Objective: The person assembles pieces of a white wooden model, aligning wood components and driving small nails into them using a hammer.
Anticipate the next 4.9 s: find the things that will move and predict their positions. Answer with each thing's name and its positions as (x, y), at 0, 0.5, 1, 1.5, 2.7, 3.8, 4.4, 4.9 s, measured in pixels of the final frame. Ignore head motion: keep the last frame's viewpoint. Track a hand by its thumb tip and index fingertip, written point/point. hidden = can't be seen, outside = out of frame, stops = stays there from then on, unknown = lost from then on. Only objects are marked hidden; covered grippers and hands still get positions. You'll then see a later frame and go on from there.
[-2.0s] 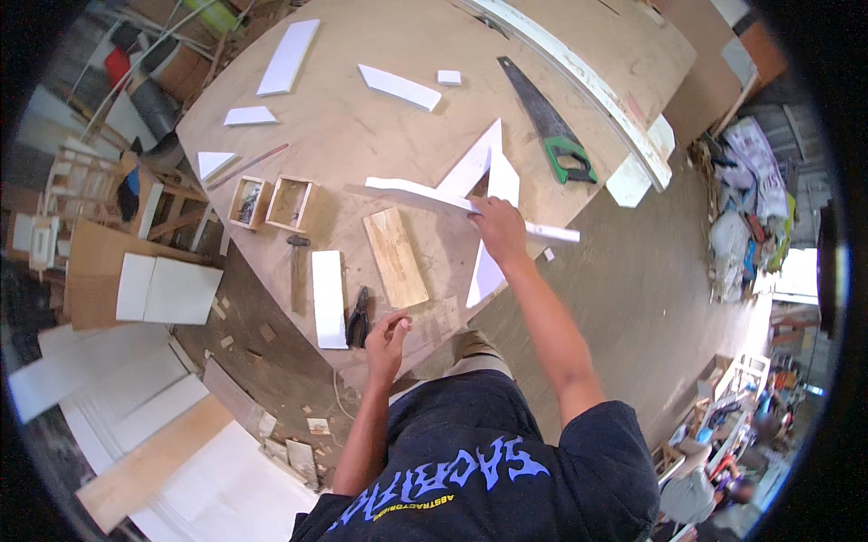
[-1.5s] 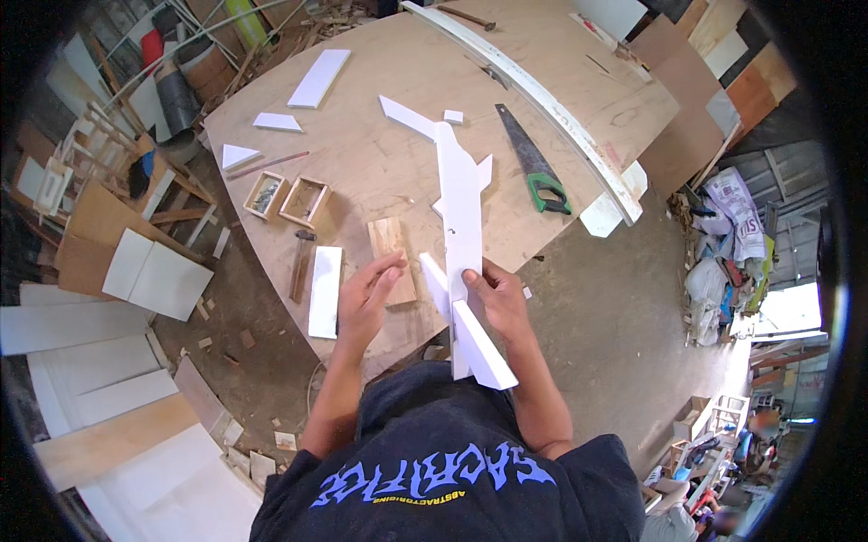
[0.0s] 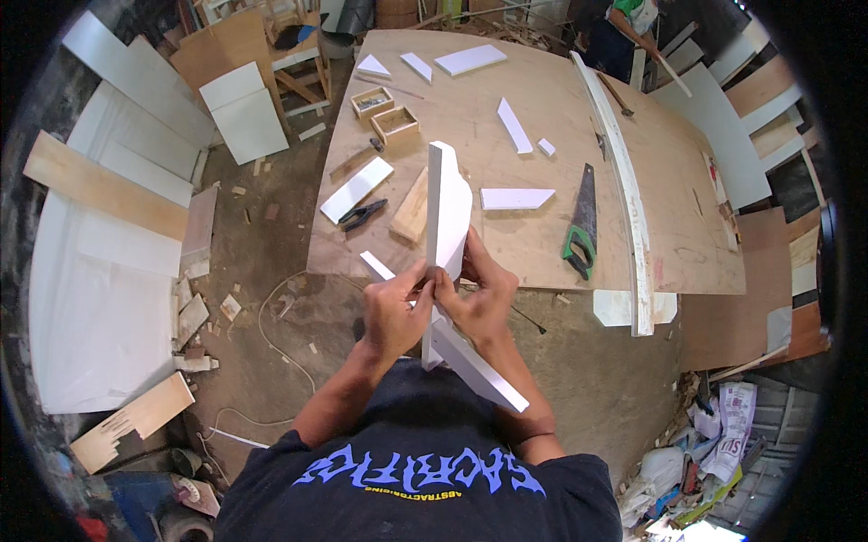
white wooden model airplane: (441, 271) (403, 252) (366, 244) (326, 222) (290, 194) (412, 322) (451, 303) (467, 295)
small hammer with wooden handle: (357, 160) (357, 160) (357, 160) (357, 160) (383, 201) (470, 292) (485, 280) (490, 259)
left hand: (435, 279)/(433, 256) (395, 256)/(395, 243) (351, 308)/(336, 275) (324, 294)/(313, 266) (275, 232)/(270, 223) (391, 353)/(382, 349) (436, 336)/(429, 320) (454, 336)/(445, 316)
right hand: (436, 273)/(467, 220) (394, 249)/(424, 201) (362, 205)/(384, 188) (316, 183)/(340, 167) (376, 209)/(384, 206) (468, 309)/(469, 294) (489, 296)/(490, 277) (494, 277)/(492, 256)

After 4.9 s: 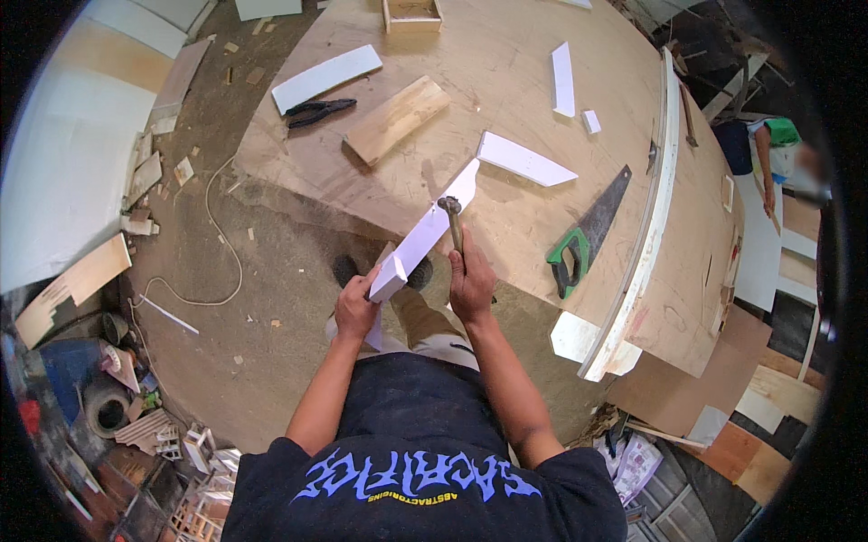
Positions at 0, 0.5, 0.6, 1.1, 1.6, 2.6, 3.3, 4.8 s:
white wooden model airplane: (414, 249) (414, 247) (414, 247) (414, 246) (415, 245) (379, 231) (323, 195) (312, 32)
small hammer with wooden handle: (454, 226) (450, 221) (450, 223) (447, 221) (441, 227) (470, 223) (472, 209) (472, 209)
left hand: (380, 292)/(378, 265) (380, 292)/(379, 266) (381, 292)/(380, 266) (384, 289)/(380, 266) (382, 290)/(380, 264) (350, 281)/(335, 280) (293, 246)/(284, 247) (274, 65)/(268, 76)
right hand: (450, 250)/(461, 222) (447, 246)/(458, 217) (449, 248)/(460, 218) (445, 246)/(453, 216) (444, 249)/(451, 222) (457, 242)/(477, 224) (426, 221)/(442, 200) (413, 25)/(413, 27)

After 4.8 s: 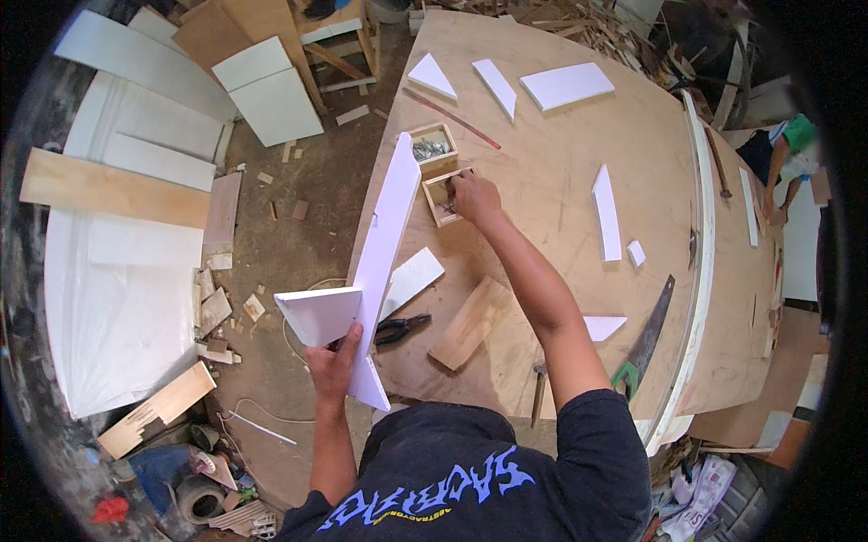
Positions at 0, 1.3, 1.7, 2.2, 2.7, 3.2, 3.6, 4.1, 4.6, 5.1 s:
white wooden model airplane: (374, 271) (422, 396) (458, 435) (478, 421) (489, 401) (499, 406) stops
small metal nail: hidden (519, 395) (527, 410) (530, 408) (506, 381) (510, 378) (501, 385) stops
left hand: (356, 327)/(351, 326) (388, 440)/(375, 428) (425, 468)/(415, 453) (461, 459)/(453, 447) (472, 434)/(469, 418) (473, 418)/(475, 409) (498, 396)/(497, 383) stops
right hand: (456, 188)/(456, 189) (530, 397)/(526, 384) (526, 418)/(527, 404) (532, 410)/(530, 401) (510, 387)/(511, 379) (513, 384)/(515, 378) (506, 391)/(507, 382) (503, 399)/(503, 389) (502, 397)/(504, 387) (506, 393)/(511, 383)

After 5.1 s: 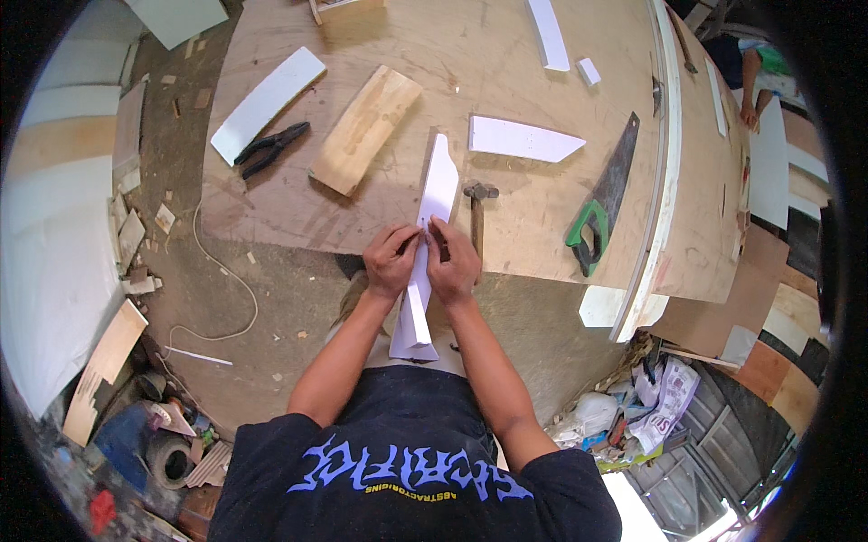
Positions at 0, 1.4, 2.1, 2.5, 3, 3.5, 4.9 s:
small hammer with wooden handle: (477, 220) (437, 255) (443, 255) (450, 262) (439, 255) (454, 264) (444, 256)
right hand: (431, 235)/(435, 218) (450, 281)/(451, 256) stops

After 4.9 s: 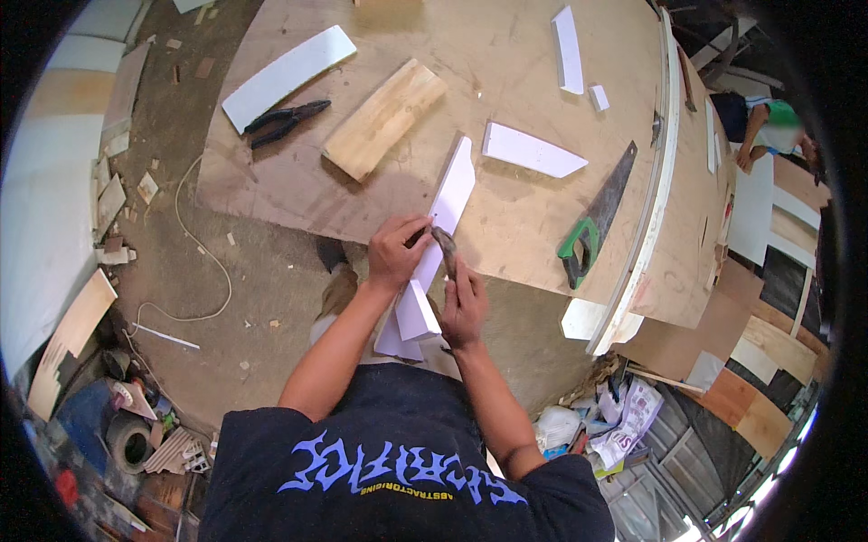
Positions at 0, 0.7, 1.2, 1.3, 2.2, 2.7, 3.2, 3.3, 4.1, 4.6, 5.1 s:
white wooden model airplane: (429, 260) (430, 260) (430, 247) (424, 242) (420, 299) (370, 365) (314, 356) (321, 332) (466, 236) (477, 242) (483, 239)
small hammer with wooden handle: (449, 253) (453, 251) (482, 220) (483, 228) (483, 228) (483, 228) (483, 228) (483, 228) hidden hidden hidden
left hand: (430, 234)/(428, 219) (432, 234)/(429, 216) (428, 226)/(424, 215) (424, 222)/(420, 214) (400, 248)/(419, 216) (302, 315)/(355, 260) (205, 306)/(238, 249) (207, 297)/(241, 242) (284, 332)/(374, 258) (434, 303)/(434, 274) (445, 307)/(447, 279)
right hand: (449, 283)/(458, 257) (451, 279)/(463, 253) (473, 243)/(492, 225) (452, 258)/(465, 244) (406, 341)/(420, 325) (371, 406)/(389, 388) (427, 357)/(457, 329) (434, 336)/(449, 297) (491, 285)/(491, 247) (530, 293)/(525, 261) (531, 294)/(524, 256)

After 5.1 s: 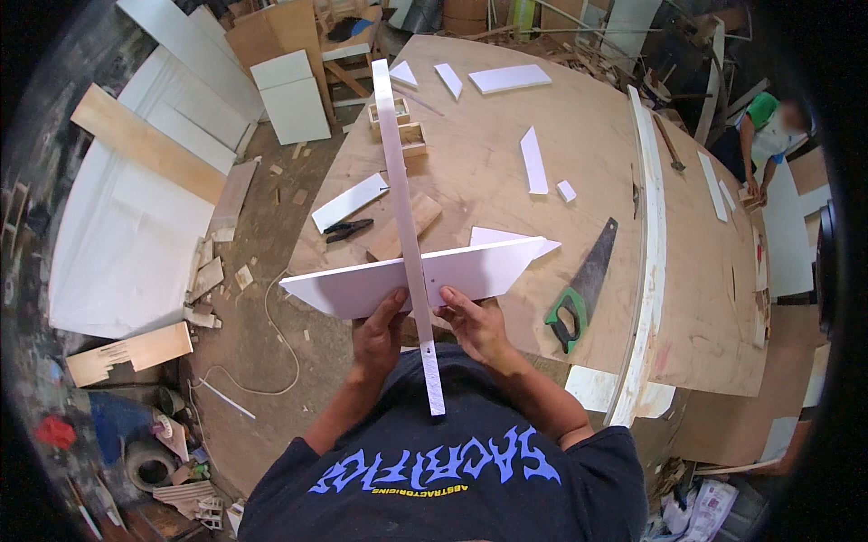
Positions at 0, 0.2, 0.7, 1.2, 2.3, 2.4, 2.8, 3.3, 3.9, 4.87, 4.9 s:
white wooden model airplane: (412, 257) (411, 252) (405, 235) (395, 224) (421, 256) (424, 251) (406, 233) (431, 256) (465, 284) stops
small hammer with wooden handle: hidden hidden hidden hidden hidden hidden (472, 296) (509, 311) (528, 344) (491, 321) (490, 319)
left hand: (394, 294)/(401, 285) (389, 289)/(400, 282) (390, 275)/(396, 266) (404, 274)/(409, 271) (403, 319)/(410, 316) (401, 315)/(408, 310) (389, 295)/(388, 275) (413, 310)/(405, 297) (453, 337)/(445, 326) (474, 266)/(473, 248) (474, 266)/(473, 248)
right hand: (445, 290)/(447, 274) (444, 285)/(444, 269) (431, 279)/(433, 264) (413, 260)/(418, 260) (407, 289)/(425, 279) (405, 292)/(422, 282) (463, 304)/(483, 289) (504, 319)/(512, 314) (520, 354)/(525, 350) (478, 331)/(491, 320) (477, 330)/(490, 319)

